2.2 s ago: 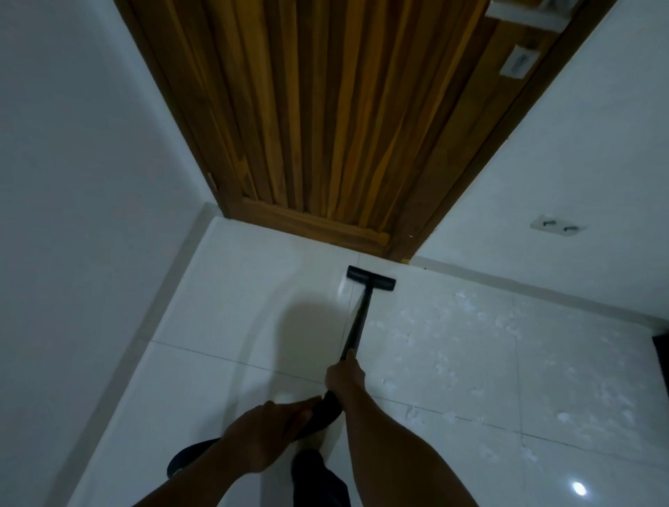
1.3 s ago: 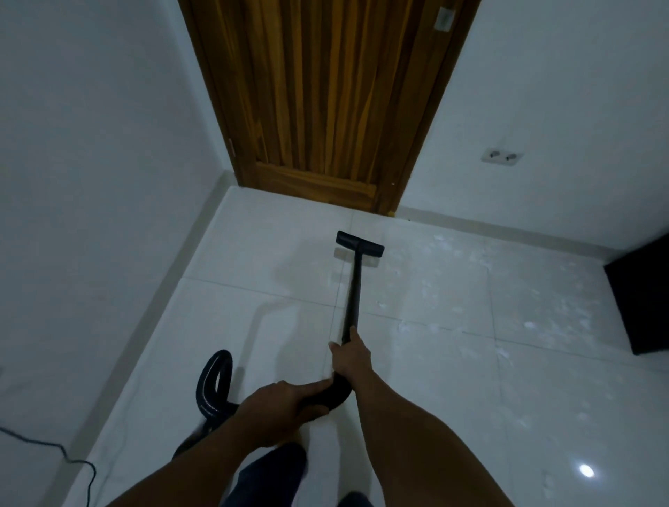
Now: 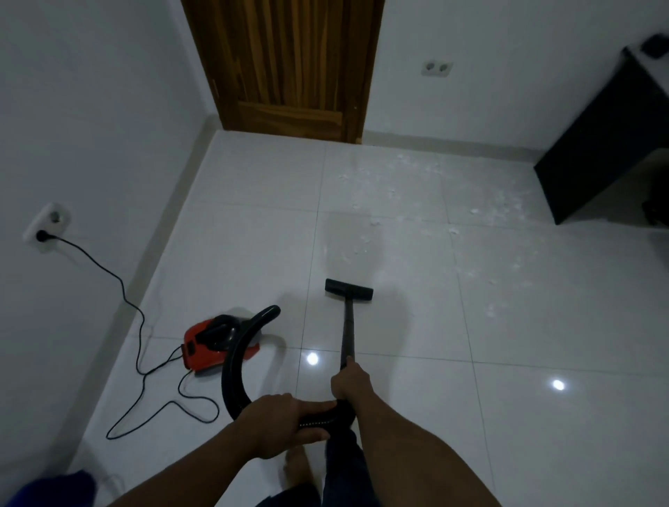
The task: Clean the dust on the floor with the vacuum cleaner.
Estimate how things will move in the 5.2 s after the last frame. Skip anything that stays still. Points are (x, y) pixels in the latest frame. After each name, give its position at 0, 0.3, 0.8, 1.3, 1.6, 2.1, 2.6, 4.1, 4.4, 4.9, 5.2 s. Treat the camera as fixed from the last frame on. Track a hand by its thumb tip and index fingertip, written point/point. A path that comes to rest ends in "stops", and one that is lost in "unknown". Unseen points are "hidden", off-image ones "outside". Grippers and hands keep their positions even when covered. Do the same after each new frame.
black vacuum wand with floor nozzle and hose: (348, 337) (350, 357) (356, 307) (377, 241) (385, 222) (380, 185) (344, 159) (353, 83) (346, 75) (337, 66) (340, 71)
left hand: (331, 430)/(343, 397) (336, 454)/(345, 416) (346, 383)/(353, 357) (377, 289)/(377, 272) (381, 264)/(383, 249) (374, 208)/(375, 200) (339, 184)/(341, 179) (350, 86)/(350, 92) (337, 83)/(338, 80) (325, 60)/(327, 74) (329, 67)/(330, 85)
right hand: (340, 380)/(347, 360) (340, 401)/(350, 380) (343, 350)/(351, 336) (367, 281)/(375, 269) (374, 259)/(382, 250) (373, 220)/(378, 218) (341, 188)/(348, 185) (349, 115)/(352, 113) (339, 104)/(345, 103) (332, 96)/(340, 95) (335, 99)/(343, 98)

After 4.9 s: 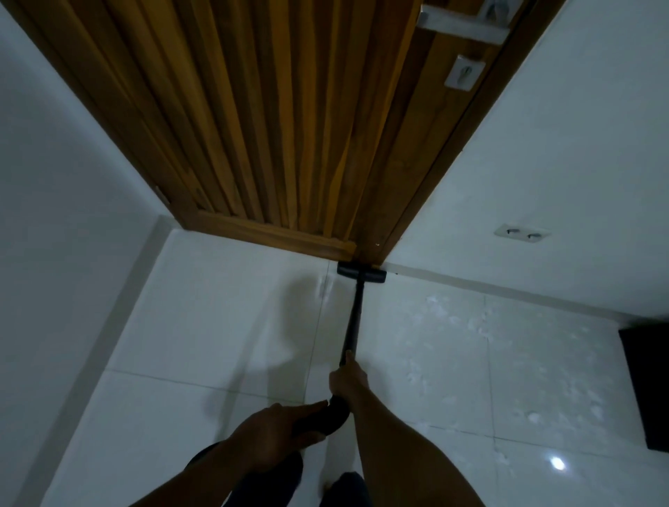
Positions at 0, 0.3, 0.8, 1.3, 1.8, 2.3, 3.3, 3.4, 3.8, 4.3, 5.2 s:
black vacuum wand with floor nozzle and hose: (353, 326) (358, 347) (388, 441) outside outside outside hidden hidden hidden outside outside
left hand: (323, 431)/(328, 397) (328, 468)/(332, 428) unknown
right hand: (338, 374)/(353, 347) (341, 398)/(358, 369) outside/(389, 468) outside outside outside unknown

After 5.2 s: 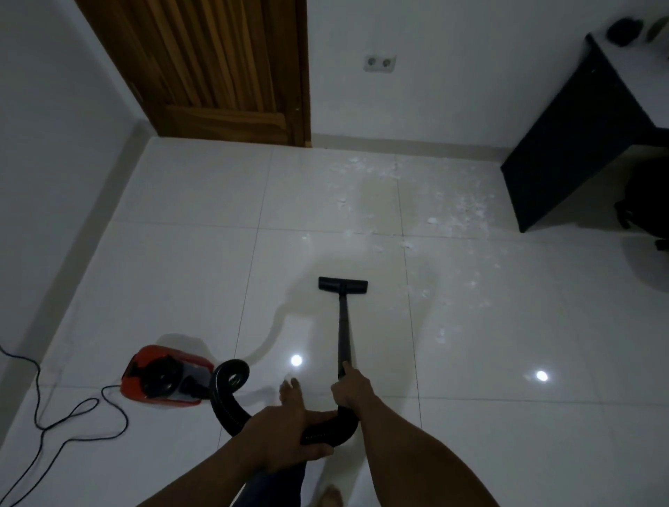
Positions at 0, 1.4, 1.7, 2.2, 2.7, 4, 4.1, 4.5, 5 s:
black vacuum wand with floor nozzle and hose: (344, 337) (320, 184) (327, 154) (302, 129) (274, 89) (280, 84) (284, 86) (316, 132) (340, 205)
red and black vacuum canister: (167, 376) (167, 376) (167, 376) hidden hidden hidden hidden (200, 201) (203, 264)
left hand: (336, 445)/(340, 401) (305, 221)/(312, 211) (321, 183)/(326, 177) (297, 161)/(295, 151) (258, 94)/(265, 98) (261, 98)/(269, 113) (265, 104)/(273, 111) (307, 181)/(308, 175) (334, 267)/(340, 248)
right hand: (337, 383)/(348, 357) (315, 224)/(325, 215) (326, 192)/(330, 186) (302, 160)/(310, 154) (275, 126)/(285, 123) (279, 120)/(289, 113) (283, 123)/(293, 117) (313, 169)/(321, 161) (335, 250)/(343, 235)

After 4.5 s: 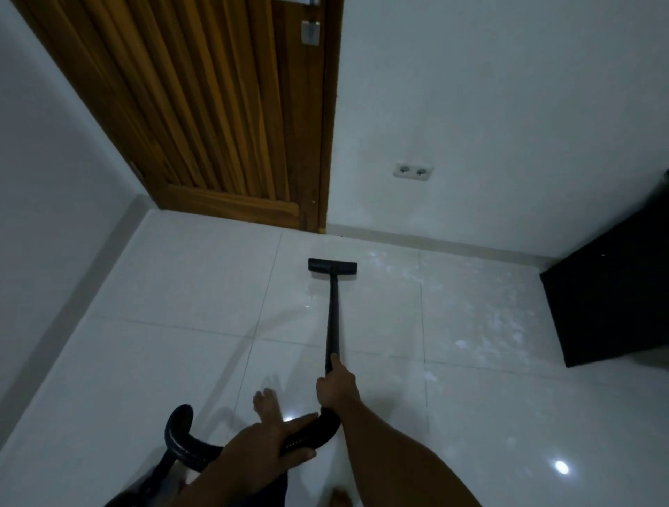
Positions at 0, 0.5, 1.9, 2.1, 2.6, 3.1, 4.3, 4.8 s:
black vacuum wand with floor nozzle and hose: (333, 326) (360, 491) outside outside outside outside (467, 494) (410, 375)
red and black vacuum canister: (141, 494) outside outside outside outside stops
left hand: (314, 452)/(316, 409) outside unknown
right hand: (325, 379)/(336, 352) outside/(360, 504) outside outside outside outside outside (400, 423)/(407, 397)

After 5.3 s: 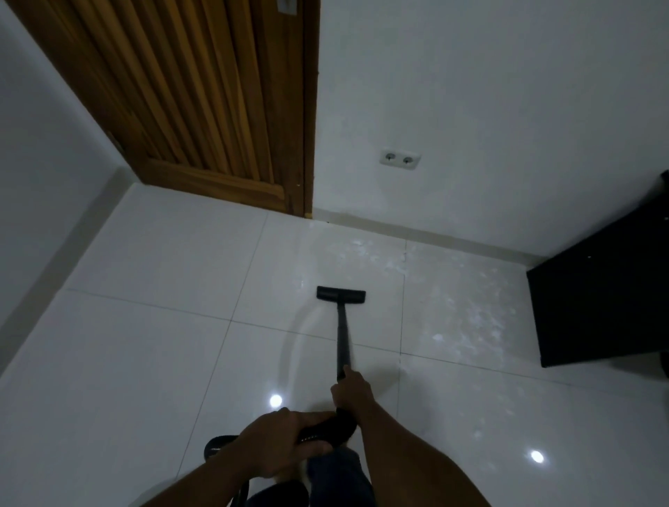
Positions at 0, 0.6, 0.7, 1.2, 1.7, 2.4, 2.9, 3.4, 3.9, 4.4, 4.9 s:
black vacuum wand with floor nozzle and hose: (344, 343) (356, 256) (358, 249) (342, 226) (335, 216) (259, 196) (262, 207) (304, 246) (356, 333) outside outside
left hand: (332, 443)/(341, 409) (324, 313)/(326, 296) (326, 303)/(326, 289) (331, 284)/(331, 273) (308, 258)/(313, 252) (224, 236)/(230, 226) (225, 255)/(233, 236) (269, 312)/(281, 285) (323, 463)/(332, 415) outside outside
right hand: (337, 386)/(348, 365) (335, 292)/(349, 280) (339, 284)/(351, 273) (335, 266)/(342, 253) (326, 255)/(337, 247) (252, 227)/(267, 220) (254, 238)/(271, 233) (294, 277)/(308, 274) (335, 373)/(351, 355) outside outside

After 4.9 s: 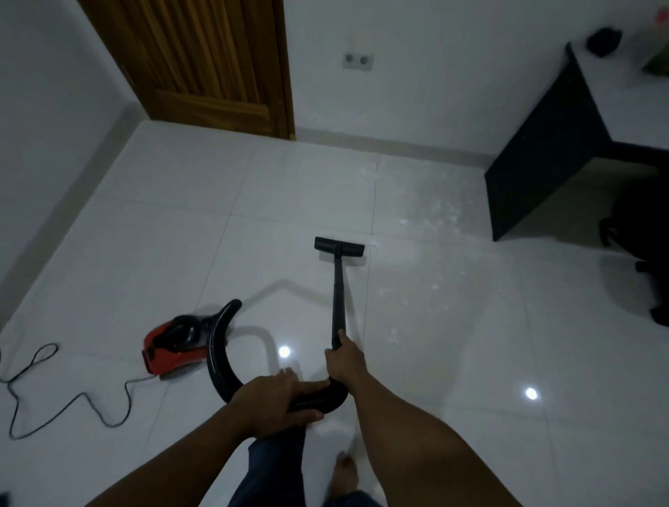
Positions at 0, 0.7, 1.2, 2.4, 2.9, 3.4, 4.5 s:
black vacuum wand with floor nozzle and hose: (339, 305) outside outside (411, 406) (383, 329) (375, 282) (383, 157)
red and black vacuum canister: (182, 344) (203, 483) (203, 361) stops
left hand: (323, 414)/(335, 377) outside outside outside (387, 438)/(381, 411) (373, 364)/(372, 342) (379, 190)/(374, 180)
right hand: (329, 350)/(342, 328) outside outside (393, 456)/(408, 434) (373, 381)/(387, 360) (367, 327)/(378, 310) (375, 194)/(383, 185)

